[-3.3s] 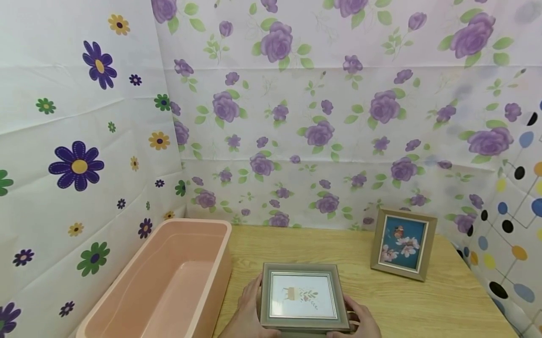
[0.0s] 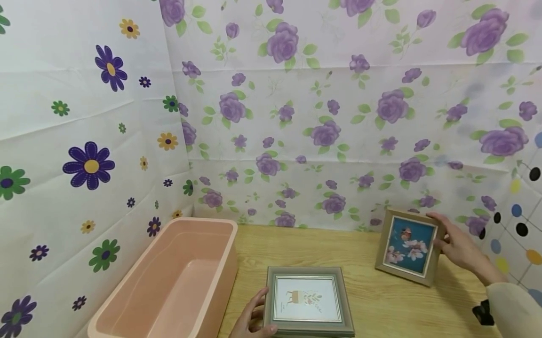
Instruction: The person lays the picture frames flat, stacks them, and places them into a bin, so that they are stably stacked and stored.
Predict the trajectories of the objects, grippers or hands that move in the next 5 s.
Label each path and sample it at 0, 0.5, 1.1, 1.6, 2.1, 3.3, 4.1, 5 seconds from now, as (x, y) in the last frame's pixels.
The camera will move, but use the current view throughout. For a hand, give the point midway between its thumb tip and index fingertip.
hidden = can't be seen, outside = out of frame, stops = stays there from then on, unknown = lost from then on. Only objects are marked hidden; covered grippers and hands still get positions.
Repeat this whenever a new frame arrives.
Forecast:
gold picture frame with blue flower and bird print: (409, 247) (406, 244) (395, 237) (377, 248) (361, 258) (331, 280) (317, 279) (307, 286)
left hand: (269, 299) (269, 299) (269, 299) (270, 299) (270, 299) (279, 269) (283, 282) (275, 289)
right hand: (422, 224) (420, 227) (416, 233) (405, 255) (392, 271) (366, 288) (345, 286) (333, 297)

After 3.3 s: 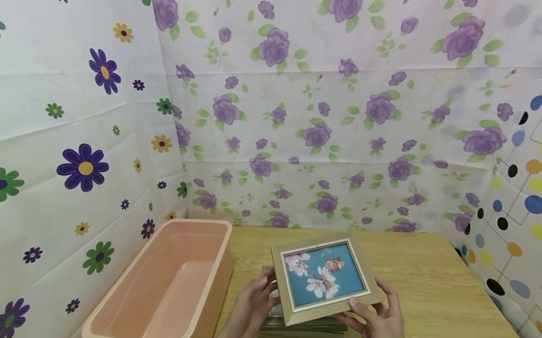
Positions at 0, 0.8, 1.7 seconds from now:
gold picture frame with blue flower and bird print: (324, 276) (311, 276) (301, 284)
left hand: (273, 267) (277, 280) (270, 287)
right hand: (357, 283) (337, 282) (326, 293)

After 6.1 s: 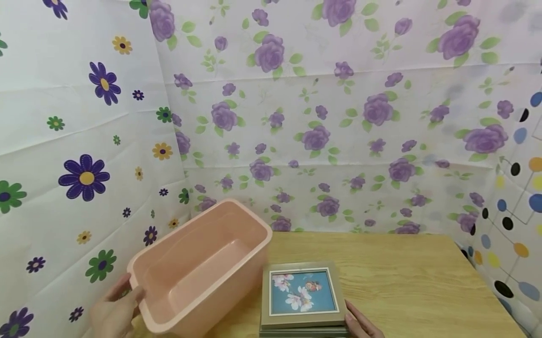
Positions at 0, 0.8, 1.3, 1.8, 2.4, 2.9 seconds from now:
pink plastic bin: (203, 269) (253, 234) (287, 232) (297, 231) stops
left hand: (136, 282) (201, 221) (236, 211) (248, 208) (247, 209) (234, 226)

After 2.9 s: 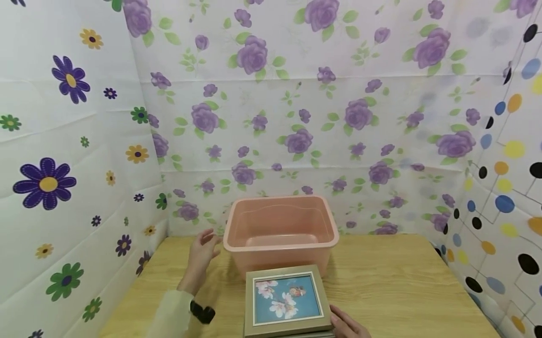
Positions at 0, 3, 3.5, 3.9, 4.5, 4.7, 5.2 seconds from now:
gold picture frame with blue flower and bird print: (286, 300) (293, 302) (287, 234) (282, 200) (281, 204) (279, 208) (276, 216)
stack of grey-green picture frames with deer print on top: (296, 334) hidden (284, 298) (282, 242) (283, 234) (281, 234) (279, 237)
left hand: (216, 231) (232, 299) (229, 234) (240, 213) (246, 216) (250, 220) (250, 222)

